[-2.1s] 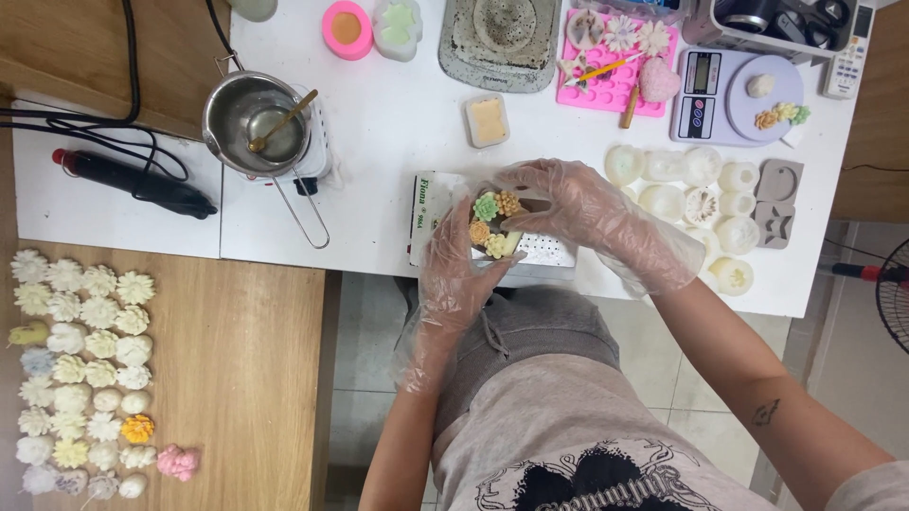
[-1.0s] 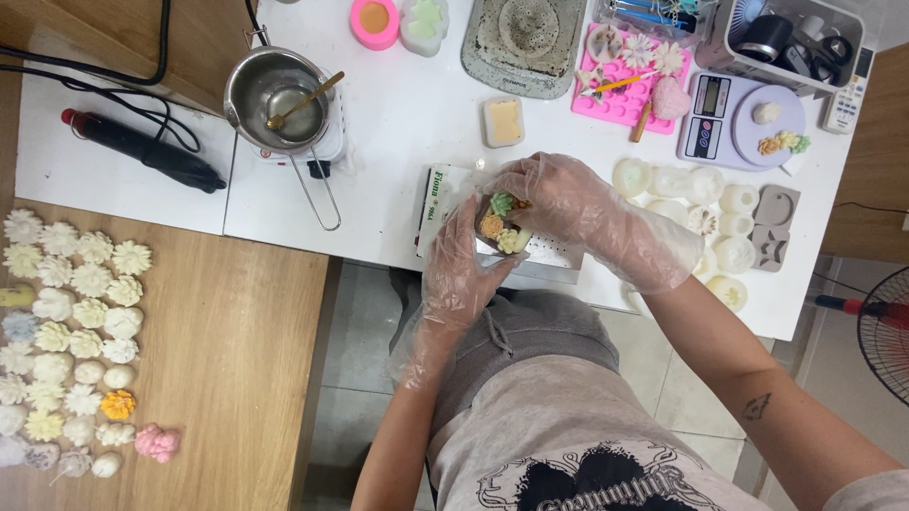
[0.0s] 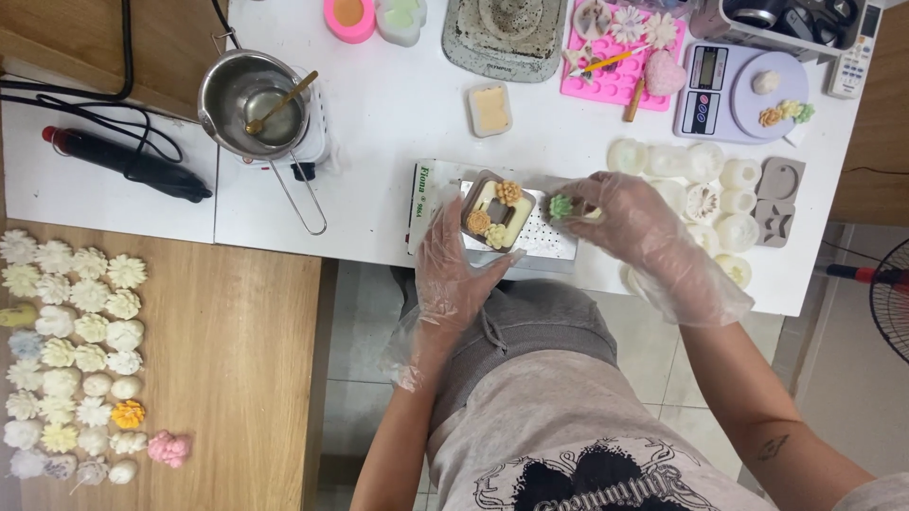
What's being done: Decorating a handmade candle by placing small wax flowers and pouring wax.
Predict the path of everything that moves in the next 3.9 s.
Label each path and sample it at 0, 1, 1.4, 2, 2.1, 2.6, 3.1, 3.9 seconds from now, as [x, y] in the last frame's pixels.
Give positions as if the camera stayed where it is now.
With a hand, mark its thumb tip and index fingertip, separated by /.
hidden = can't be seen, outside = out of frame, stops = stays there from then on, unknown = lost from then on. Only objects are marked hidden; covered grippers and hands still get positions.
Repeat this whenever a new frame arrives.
square candle in gray holder: [497, 213] [495, 216] [496, 216] [498, 216] [495, 212] [484, 225] [457, 203] [457, 203]
green wax succulent: [560, 207] hidden hidden [524, 208] stops
long gold spoon: [281, 104] [281, 104] [281, 104] [281, 104] [281, 104] [281, 104] [273, 98] [286, 80]
left hand: [517, 259]/[453, 197] [515, 252]/[462, 197] [516, 252]/[464, 195] [514, 246]/[465, 191] [511, 244]/[464, 190] [519, 257]/[451, 199] [311, 203]/[309, 199] [352, 171]/[368, 180]
right hand: [566, 228]/[558, 194] [509, 210]/[510, 186] [509, 210]/[512, 187] [520, 179]/[521, 147] [529, 136]/[525, 113] [386, 86]/[381, 47] [308, 63]/[313, 56] [304, 26]/[310, 43]

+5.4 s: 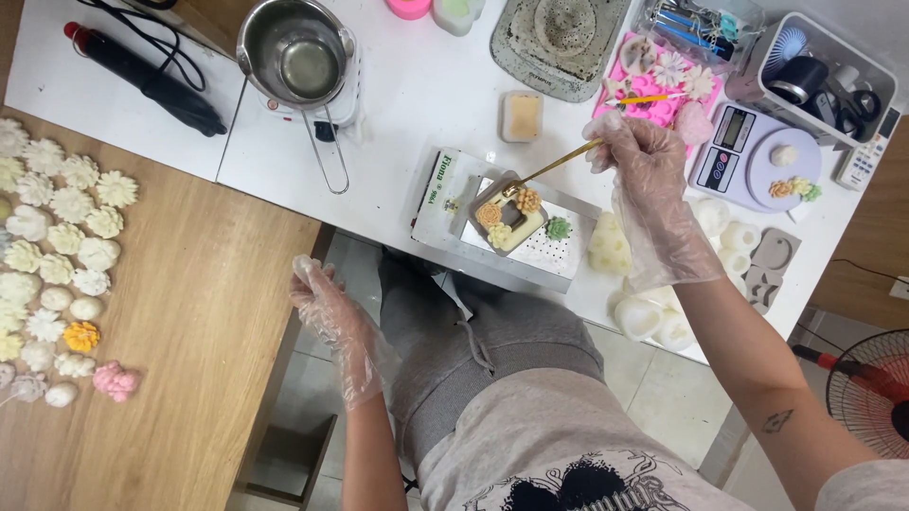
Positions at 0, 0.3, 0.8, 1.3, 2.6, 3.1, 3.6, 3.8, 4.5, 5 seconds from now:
green wax succulent: [557, 227] [557, 227] [557, 227] [557, 227] [556, 237] [525, 212] [502, 205] [502, 204] [500, 217] [500, 217]
long gold spoon: [555, 163] [556, 162] [555, 169] [471, 76] [321, 72] stops
left hand: [307, 264]/[306, 264] [306, 268]/[306, 268] [307, 269]/[310, 271] [304, 275]/[310, 275] [366, 261]/[346, 251] [397, 262]/[367, 245] [445, 260]/[412, 235] [464, 253]/[437, 218] [495, 202]/[495, 186] [522, 282]/[485, 205]
right hand: [612, 122]/[593, 136] [612, 123]/[596, 134] [613, 138]/[596, 145] [536, 30]/[526, 47] [561, 254]/[560, 218] [540, 231]/[533, 187] [509, 223]/[504, 182] [509, 226]/[508, 185] [563, 195]/[565, 174] [578, 248]/[584, 210]

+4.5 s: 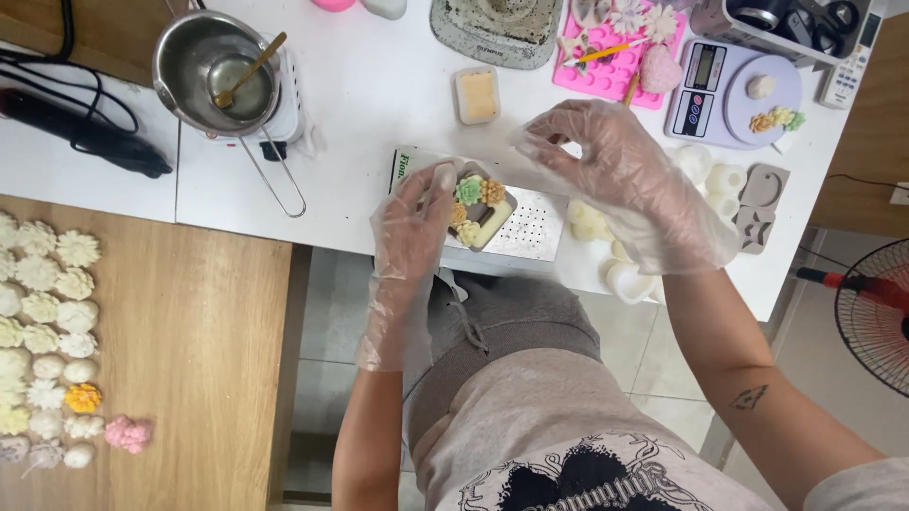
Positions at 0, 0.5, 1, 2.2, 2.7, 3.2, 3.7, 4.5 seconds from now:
left hand: [453, 182]/[452, 163] [498, 260]/[444, 186] [490, 181]/[473, 166] [487, 205]/[475, 196] [473, 197]/[472, 195] stops
right hand: [522, 163]/[522, 137] [554, 213]/[553, 172] [558, 214]/[558, 184] [565, 206]/[574, 175] [536, 215]/[540, 177] [522, 224]/[523, 178] [524, 220]/[524, 182] [524, 215]/[522, 180]

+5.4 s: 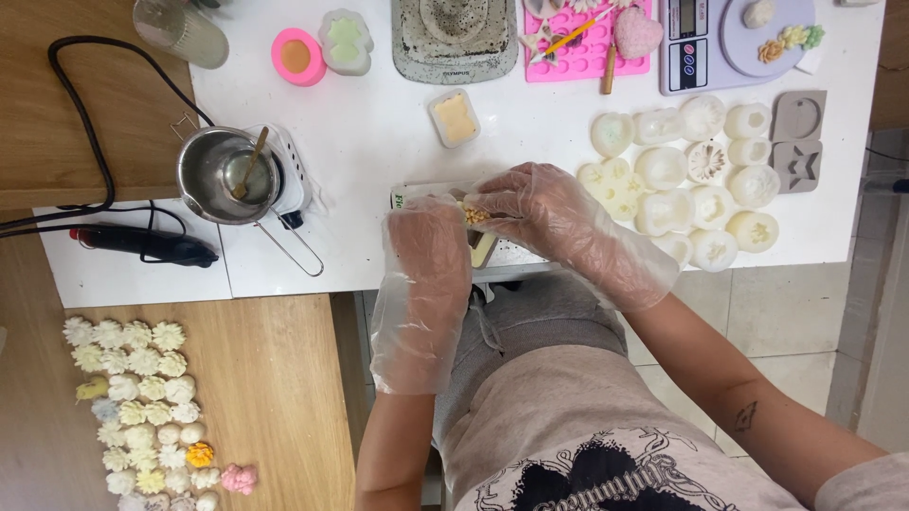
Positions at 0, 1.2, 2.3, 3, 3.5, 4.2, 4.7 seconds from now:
left hand: [444, 232]/[441, 200] [458, 217]/[446, 214] [486, 260]/[421, 221] [477, 258]/[435, 206] [466, 261]/[442, 193] [466, 264]/[431, 195] [474, 265]/[427, 218]
right hand: [487, 232]/[471, 200] [488, 233]/[472, 199] [485, 244]/[474, 186] [504, 214]/[506, 172] [512, 200]/[498, 169] [511, 208]/[500, 183] [514, 249]/[513, 226]

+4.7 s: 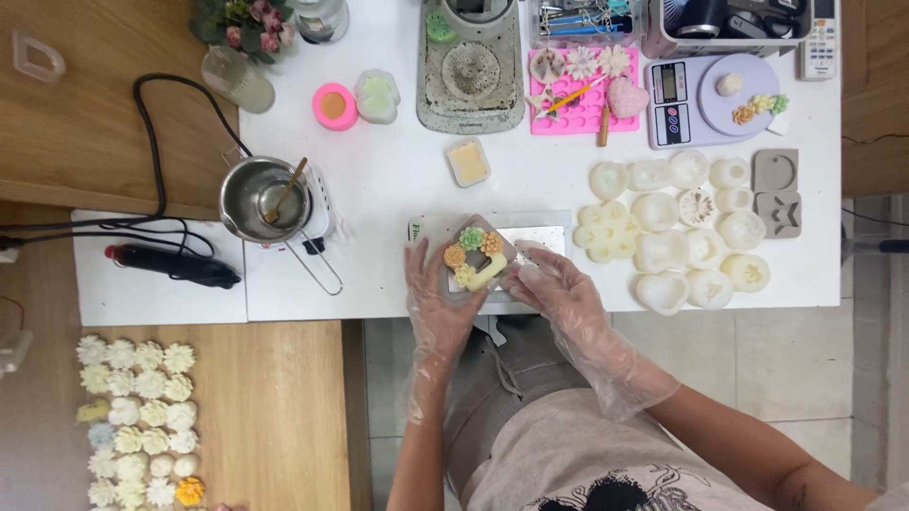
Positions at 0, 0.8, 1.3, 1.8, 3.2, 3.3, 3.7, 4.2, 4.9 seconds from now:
square candle in gray holder: [476, 257] [492, 243] [484, 259] [486, 254] [472, 258] stops
small light green wax flower: [780, 104] [780, 104] [780, 104] [780, 104] [774, 102] [785, 100] [779, 112] [515, 233] [488, 254]
left hand: [491, 288]/[449, 242] [493, 300]/[458, 257] [480, 295]/[458, 232] [492, 290]/[460, 233] [473, 334]/[394, 299] [467, 331]/[391, 299] [469, 322]/[396, 289] [471, 324]/[397, 282] [461, 323]/[391, 279]
right hand: [532, 269]/[528, 251] [535, 236]/[531, 219] [545, 253]/[539, 237] [539, 254]/[531, 237] [764, 117]/[778, 101] [775, 114]/[788, 100] [766, 129]/[786, 107] [523, 249]/[520, 223] [505, 269]/[497, 243]

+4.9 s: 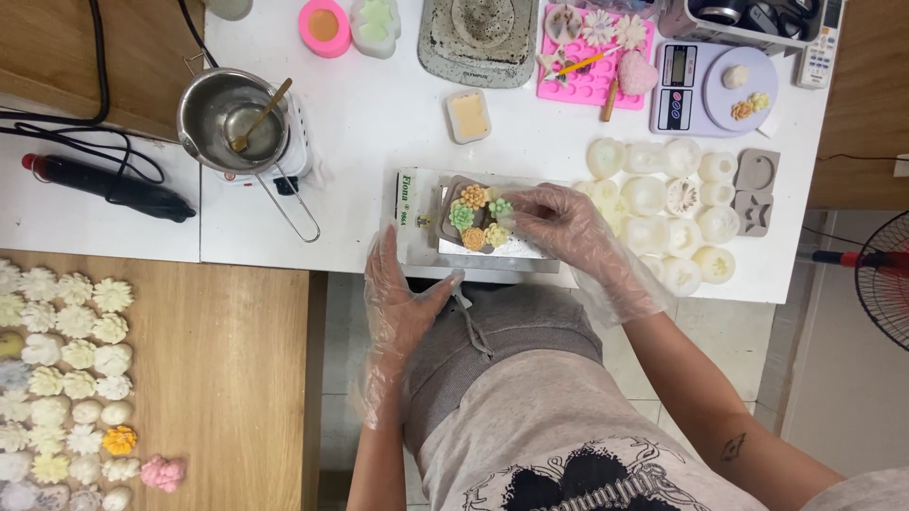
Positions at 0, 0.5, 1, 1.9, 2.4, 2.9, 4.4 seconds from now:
small light green wax flower: [500, 209] [497, 206] [500, 208] [499, 192] [495, 190] [493, 186] [502, 230]
left hand: [457, 279]/[388, 224] [456, 279]/[389, 227] [461, 278]/[401, 225] [460, 277]/[401, 227] [461, 277]/[401, 227] [464, 276]/[407, 227] [456, 293]/[407, 233]
right hand: [513, 227]/[507, 199] [520, 206]/[511, 196] [513, 226]/[511, 193] [515, 202]/[505, 178] [515, 201]/[499, 179] [501, 200]/[494, 174] [690, 169]/[697, 144]

